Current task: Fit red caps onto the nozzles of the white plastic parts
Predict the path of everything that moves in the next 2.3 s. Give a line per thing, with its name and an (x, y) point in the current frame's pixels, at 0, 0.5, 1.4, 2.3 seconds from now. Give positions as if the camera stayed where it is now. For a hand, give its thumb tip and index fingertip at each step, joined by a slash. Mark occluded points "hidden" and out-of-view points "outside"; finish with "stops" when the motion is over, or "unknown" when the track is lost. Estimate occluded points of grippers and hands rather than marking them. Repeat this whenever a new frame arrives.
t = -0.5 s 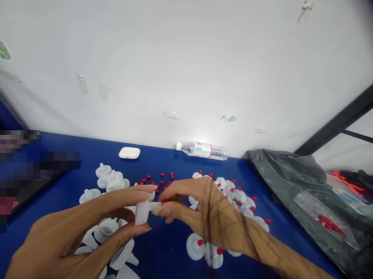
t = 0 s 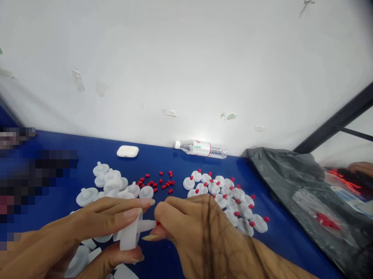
white plastic nozzle lid: hidden (151, 198) (178, 205) (178, 205)

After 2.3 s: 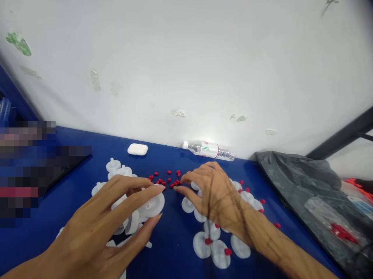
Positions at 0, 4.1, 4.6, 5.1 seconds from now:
white plastic nozzle lid: hidden (150, 204) (150, 196) (150, 189)
left hand: (146, 212)/(161, 188) (138, 215)/(155, 188) unknown
right hand: (178, 186)/(182, 186) (183, 179)/(178, 179) (183, 186)/(180, 186) (187, 186)/(176, 172)

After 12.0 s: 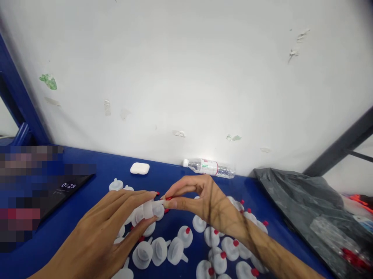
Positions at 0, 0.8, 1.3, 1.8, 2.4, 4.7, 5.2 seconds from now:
white plastic nozzle lid: hidden (148, 226) (185, 211) (188, 216) stops
small red cap: (168, 199) (164, 214) (180, 212) (190, 210) stops
white plastic nozzle lid: (159, 251) (159, 251) (159, 251) (159, 225) (155, 219) (189, 202) (188, 203)
right hand: (164, 205)/(164, 199) (156, 214)/(169, 233) (186, 201)/(203, 212) (183, 194)/(182, 192) (182, 195)/(180, 196) (188, 191)/(201, 204) (178, 188)/(177, 189)

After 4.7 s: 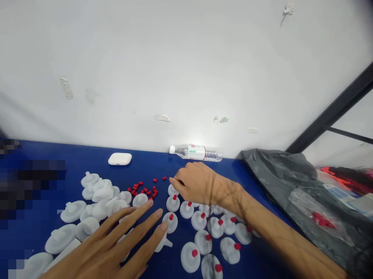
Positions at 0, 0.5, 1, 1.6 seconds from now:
white plastic nozzle lid: (161, 241) hidden hidden (128, 209)
right hand: (172, 179)/(186, 190) (160, 177)/(160, 177) (164, 182)/(156, 180) (161, 186)/(158, 184)

